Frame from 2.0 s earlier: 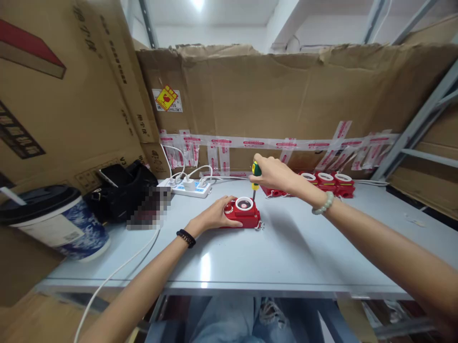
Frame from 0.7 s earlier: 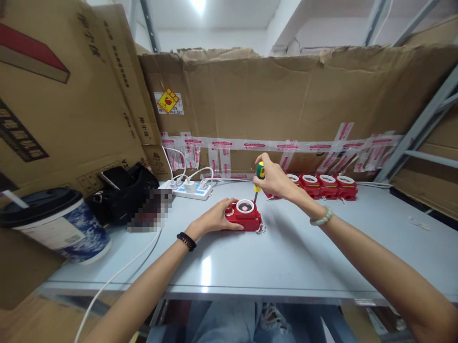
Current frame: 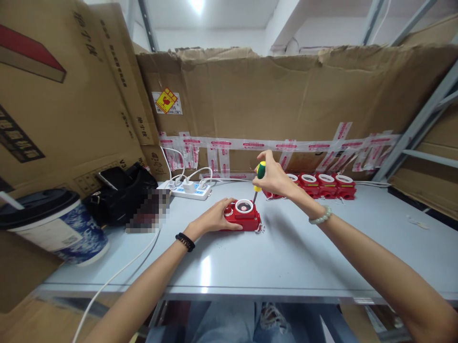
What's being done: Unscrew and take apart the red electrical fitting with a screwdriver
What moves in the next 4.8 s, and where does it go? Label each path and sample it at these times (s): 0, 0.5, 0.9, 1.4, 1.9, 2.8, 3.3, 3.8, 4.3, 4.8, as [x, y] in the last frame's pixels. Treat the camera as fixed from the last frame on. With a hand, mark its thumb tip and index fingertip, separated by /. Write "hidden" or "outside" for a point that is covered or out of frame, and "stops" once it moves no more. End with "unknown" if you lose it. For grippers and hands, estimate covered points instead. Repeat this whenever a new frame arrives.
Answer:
green and yellow screwdriver: [259, 180] [256, 178] [256, 180] [257, 179] [259, 179] [266, 203] [266, 207] [279, 192] [274, 194] [255, 190]
small metal screw: hidden hidden hidden hidden hidden [251, 239] [252, 244] [252, 249] stops
left hand: [242, 229]/[240, 203] [241, 229]/[240, 203] [241, 229]/[240, 203] [241, 229]/[239, 203] [241, 229]/[240, 203] [242, 226]/[239, 195] [255, 244]/[249, 247] [248, 222]/[243, 198] stops
right hand: [256, 180]/[257, 161] [253, 180]/[256, 166] [246, 177]/[254, 169] [253, 178]/[258, 167] [256, 175]/[257, 167] [263, 191]/[269, 183] [263, 197]/[270, 192] [279, 181]/[287, 177] [272, 182]/[281, 179] [245, 181]/[257, 176]

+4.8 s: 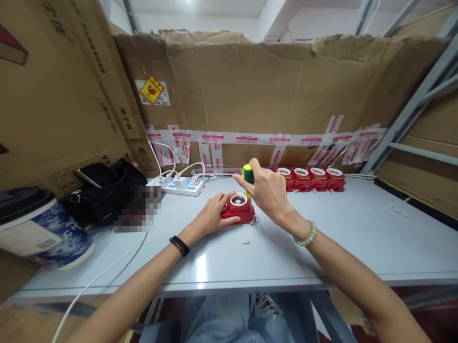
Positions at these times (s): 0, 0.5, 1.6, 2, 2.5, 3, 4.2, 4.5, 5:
green and yellow screwdriver: [248, 185] [254, 188] [254, 189] [255, 189] [258, 189] [256, 187] [255, 185] [256, 186] [260, 187]
right hand: [237, 175]/[250, 170] [249, 177]/[254, 177] [249, 173]/[258, 173] [251, 174]/[258, 174] [255, 175]/[253, 167] [254, 179]/[246, 167] [256, 178]/[252, 169] [253, 182]/[252, 167] [255, 177]/[263, 168]

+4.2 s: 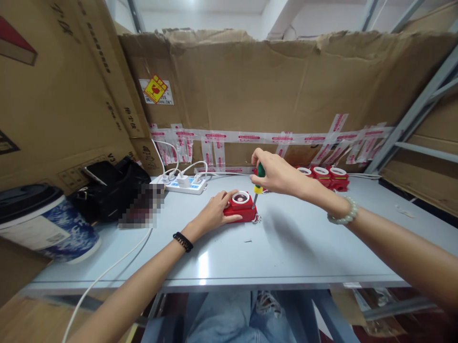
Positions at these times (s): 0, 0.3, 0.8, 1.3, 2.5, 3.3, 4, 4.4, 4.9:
green and yellow screwdriver: [258, 184] [259, 185] [263, 185] [264, 182] [259, 184] [257, 199] [283, 194] [287, 192] [287, 193]
small metal screw: hidden hidden hidden hidden hidden [252, 238] [253, 257] [253, 257] [249, 248]
left hand: [242, 217]/[241, 192] [242, 218]/[240, 193] [243, 221]/[242, 195] [243, 220]/[242, 195] [242, 220]/[242, 195] [245, 226]/[244, 213] [247, 222]/[247, 205] [243, 221]/[242, 193] [252, 249]/[251, 243]
right hand: [259, 177]/[255, 168] [257, 181]/[255, 166] [259, 176]/[266, 167] [260, 170]/[267, 165] [255, 178]/[256, 161] [250, 187]/[255, 177] [284, 182]/[292, 178] [295, 178]/[297, 174] [295, 178]/[297, 173]

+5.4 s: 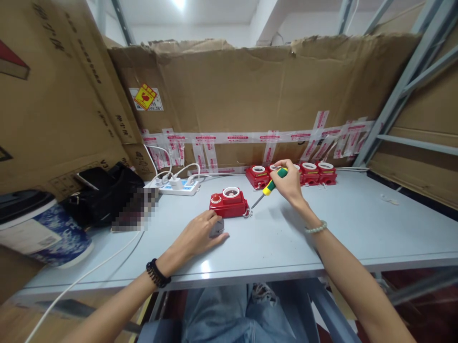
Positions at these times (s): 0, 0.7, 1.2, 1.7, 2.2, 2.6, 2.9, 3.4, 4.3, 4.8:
red electrical fitting with white ring: [228, 203] [229, 202] [225, 195] [222, 195] [213, 188] [212, 188] [209, 185] [218, 193] [227, 209] [223, 198]
green and yellow screwdriver: [270, 187] [274, 197] [272, 216] [267, 216] [269, 218] [251, 206] [252, 225] [253, 219] [266, 196] [260, 188]
T-shaped metal key with tag: [248, 213] [248, 213] [243, 209] [239, 211] [229, 212] [232, 207] [227, 242] [234, 253] stops
left hand: [225, 233]/[223, 222] [230, 214]/[226, 181] [225, 208]/[222, 182] [223, 208]/[220, 183] [214, 200]/[209, 176] [212, 201]/[207, 177] [210, 199]/[204, 174] [217, 207]/[215, 181] [225, 221]/[225, 197] [223, 211]/[215, 184]
right hand: [274, 173]/[276, 167] [262, 174]/[262, 176] [244, 201]/[248, 206] [246, 202]/[246, 203] [243, 211]/[243, 209] [243, 211]/[245, 212] [242, 239]/[243, 238] [240, 236]/[244, 233] [264, 174]/[264, 176] [261, 168]/[267, 176]

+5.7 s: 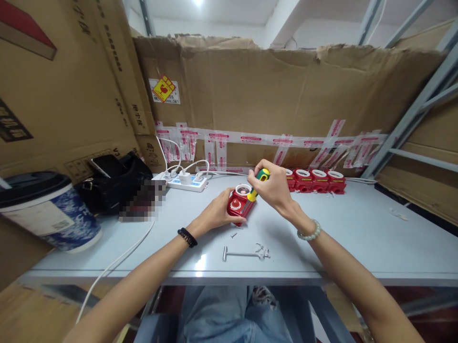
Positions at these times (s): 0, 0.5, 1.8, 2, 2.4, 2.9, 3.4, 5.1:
green and yellow screwdriver: [255, 189] [247, 188] [245, 191] [247, 189] [247, 191] [245, 190] [248, 190] [250, 190]
right hand: [251, 172]/[256, 178] [240, 167]/[247, 170] [239, 184]/[241, 177] [239, 173]/[247, 175] [242, 174]/[246, 171] [239, 174]/[246, 174] [246, 176]/[243, 172] [248, 179]/[243, 167]

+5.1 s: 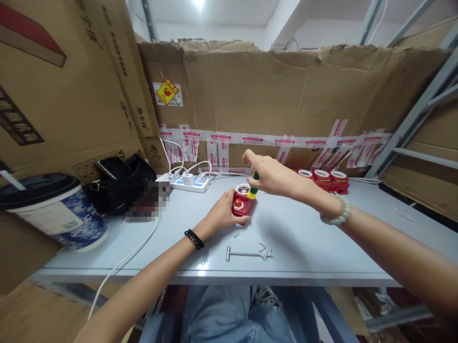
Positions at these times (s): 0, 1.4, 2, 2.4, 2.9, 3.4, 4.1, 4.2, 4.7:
red electrical fitting with white ring: [243, 202] [239, 202] [239, 203] [238, 201] [240, 199] [233, 200] [239, 219] [239, 217] [236, 212]
green and yellow screwdriver: [253, 190] hidden [269, 233] [268, 228] [272, 204] [269, 197] [270, 193] [271, 194] [265, 189]
left hand: [249, 218]/[241, 195] [247, 218]/[240, 198] [246, 219]/[240, 197] [242, 220]/[239, 190] [235, 211]/[247, 189] [230, 208]/[237, 185] [248, 228]/[243, 206] [248, 225]/[244, 204] [246, 217]/[239, 200]

